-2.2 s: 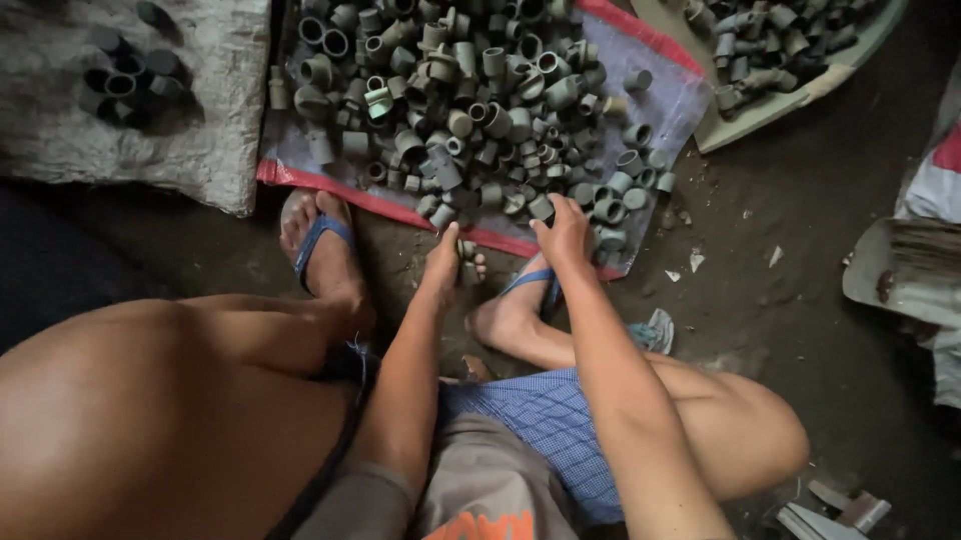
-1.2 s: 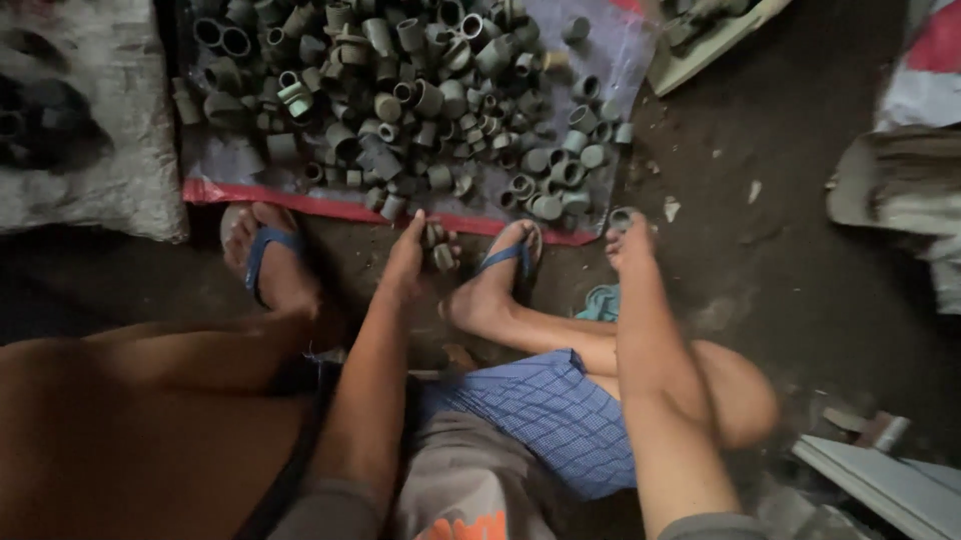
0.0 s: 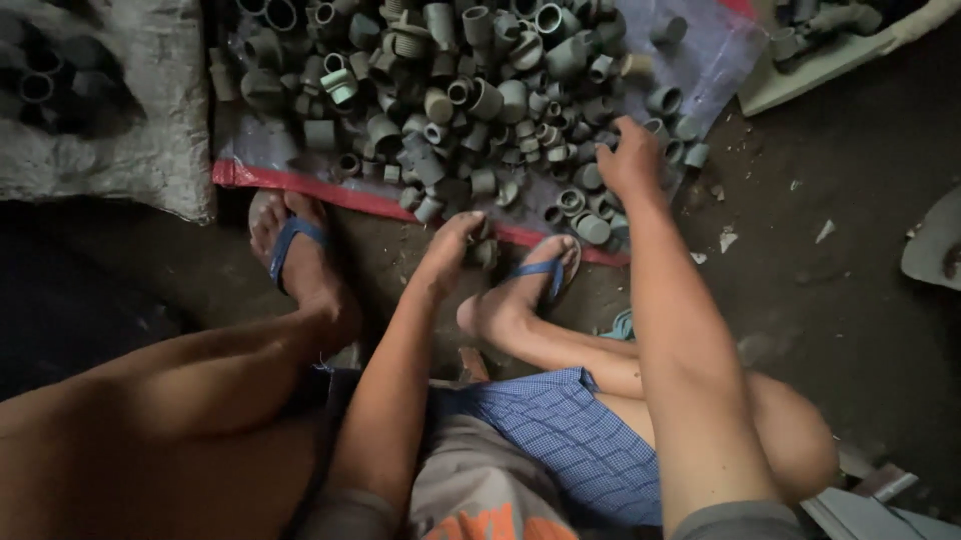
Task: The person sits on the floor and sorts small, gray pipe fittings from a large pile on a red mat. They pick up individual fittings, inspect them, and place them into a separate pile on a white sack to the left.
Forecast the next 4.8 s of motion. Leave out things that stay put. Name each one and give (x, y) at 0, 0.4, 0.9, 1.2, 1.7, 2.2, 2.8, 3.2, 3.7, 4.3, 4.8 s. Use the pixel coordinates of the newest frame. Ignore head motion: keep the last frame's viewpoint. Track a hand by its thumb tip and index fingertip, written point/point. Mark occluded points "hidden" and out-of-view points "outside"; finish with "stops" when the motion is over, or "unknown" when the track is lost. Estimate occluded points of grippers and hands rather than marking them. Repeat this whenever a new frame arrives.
handful of small gray fittings: (482, 245) (490, 249) (473, 267) (461, 266) (474, 267) (478, 256) (483, 242) (345, 178) hidden hidden hidden
small dark gray fitting: (611, 138) (639, 177) (538, 209) hidden hidden hidden hidden hidden hidden hidden hidden
small gray plug: hidden hidden hidden (531, 179) (557, 210) (533, 216) (501, 276) hidden hidden hidden hidden
left hand: (481, 214)/(480, 216) (490, 222)/(496, 230) (473, 239)/(472, 238) (463, 236)/(459, 232) (477, 241)/(473, 236) (474, 225)/(468, 220) (474, 215)/(504, 218) (314, 143)/(332, 151) outside (522, 112)/(530, 84) (312, 66)/(312, 82)
right hand: (605, 146)/(616, 127) (646, 147)/(635, 168) (526, 206)/(532, 196) (520, 177)/(531, 174) (550, 208)/(546, 209) (529, 221)/(535, 213) (506, 260)/(494, 245) (537, 285)/(532, 267) (498, 312)/(496, 292) (678, 404)/(677, 360) (676, 269)/(684, 190)

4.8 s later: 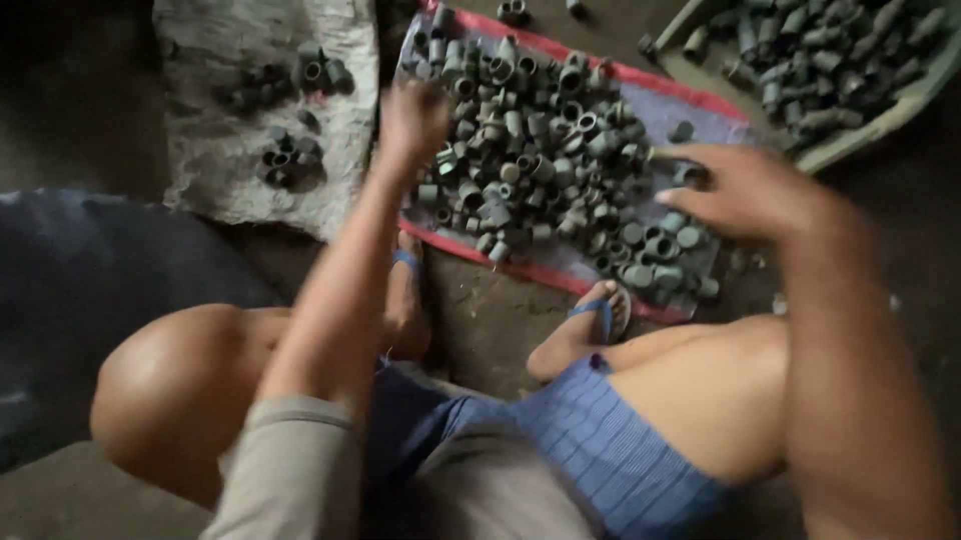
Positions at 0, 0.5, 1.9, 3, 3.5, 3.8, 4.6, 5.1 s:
large gray pipe coupling: hidden (489, 203) (558, 157) (599, 158) (591, 150) (594, 158) (620, 165) (660, 165)
left hand: (446, 105)/(445, 113) (506, 215)/(478, 188) (538, 146)/(575, 148) (583, 184)/(593, 170) (572, 172)/(578, 169) (561, 164)/(574, 165) (594, 178)/(599, 166) (463, 190)/(452, 167)
right hand: (670, 197)/(673, 157) (616, 143)/(613, 104) (575, 181)/(567, 172) (594, 168)/(600, 167) (602, 174)/(614, 96) (589, 169)/(610, 146) (606, 193)/(614, 161) (650, 189)/(638, 144)

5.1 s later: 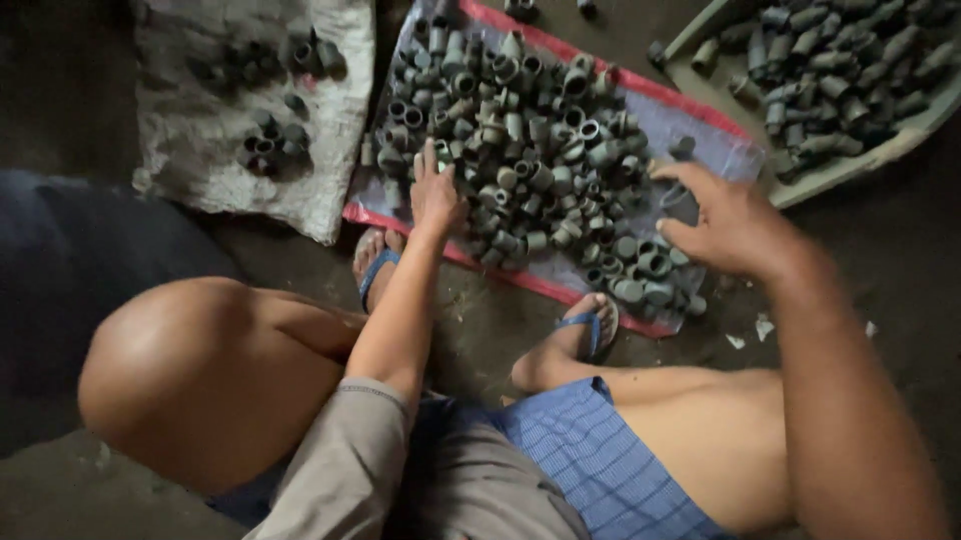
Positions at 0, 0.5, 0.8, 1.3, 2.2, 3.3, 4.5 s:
pale green fitting: (443, 156) (452, 200) (426, 185) hidden hidden hidden hidden
large gray pipe coupling: (679, 204) (662, 192) (657, 193) (685, 197) (646, 275) (682, 268) (733, 249)
left hand: (464, 198)/(453, 173) (451, 197)/(443, 210) (425, 182)/(422, 183) (395, 74)/(377, 60) (644, 285)/(631, 273) (453, 201)/(459, 208) (623, 287)/(615, 276)
right hand: (666, 228)/(656, 179) (652, 217)/(643, 175) (646, 221)/(638, 179) (667, 226)/(676, 171) (643, 296)/(634, 255) (672, 285)/(672, 255) (722, 266)/(721, 233)

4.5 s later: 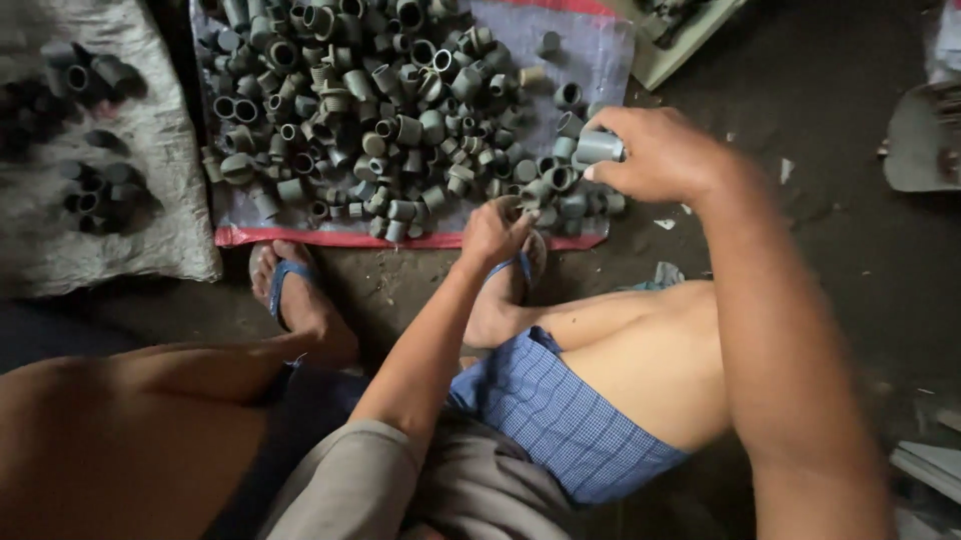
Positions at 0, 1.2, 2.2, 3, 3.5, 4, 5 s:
large gray pipe coupling: (599, 147) (562, 154) (537, 148) (560, 153) (552, 149) (505, 116) (508, 141)
dark gray pipe cap: hidden (424, 176) (263, 226) (155, 196) stops
dark gray pipe cap: hidden hidden hidden (323, 213) (327, 209) (351, 136) hidden
left hand: (527, 216)/(519, 206) (411, 182)/(417, 153) (242, 219)/(243, 217) (337, 217)/(316, 211) (333, 223)/(323, 196) (369, 127)/(356, 115) (164, 234)/(196, 221)
right hand: (591, 170)/(585, 133) (565, 183)/(548, 146) (538, 179)/(526, 141) (558, 182)/(547, 149) (550, 179)/(540, 144) (501, 151)/(484, 101) (510, 171)/(492, 124)

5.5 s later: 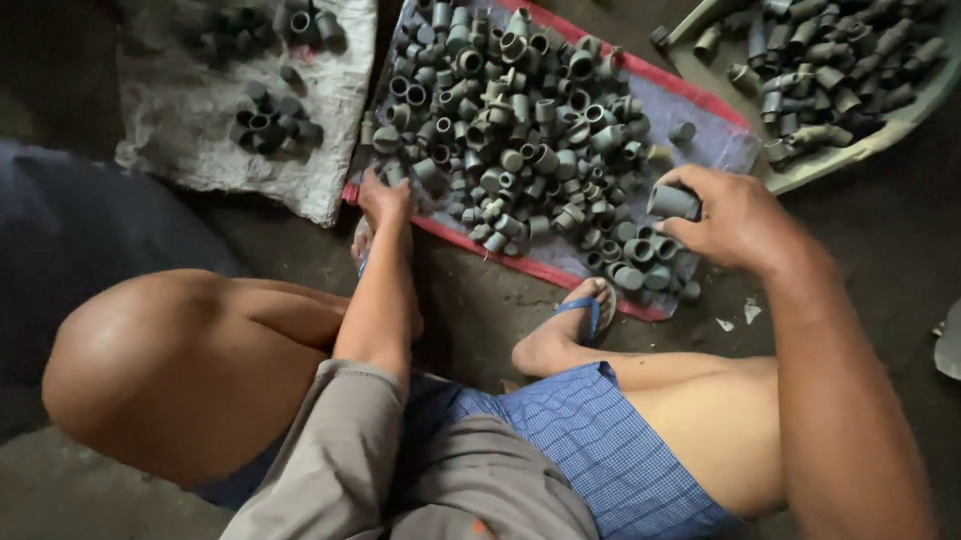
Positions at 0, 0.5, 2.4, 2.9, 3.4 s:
large gray pipe coupling: (674, 202) (666, 187) (745, 180) (716, 158) (680, 126)
narrow gray pipe adapter: (393, 172) (444, 173) (735, 162) hidden hidden
left hand: (406, 180)/(378, 165) (436, 178)/(442, 173) unknown
right hand: (671, 226)/(661, 189) (651, 210)/(657, 172) (732, 183)/(747, 176) (705, 165)/(717, 146) (693, 120)/(682, 115)

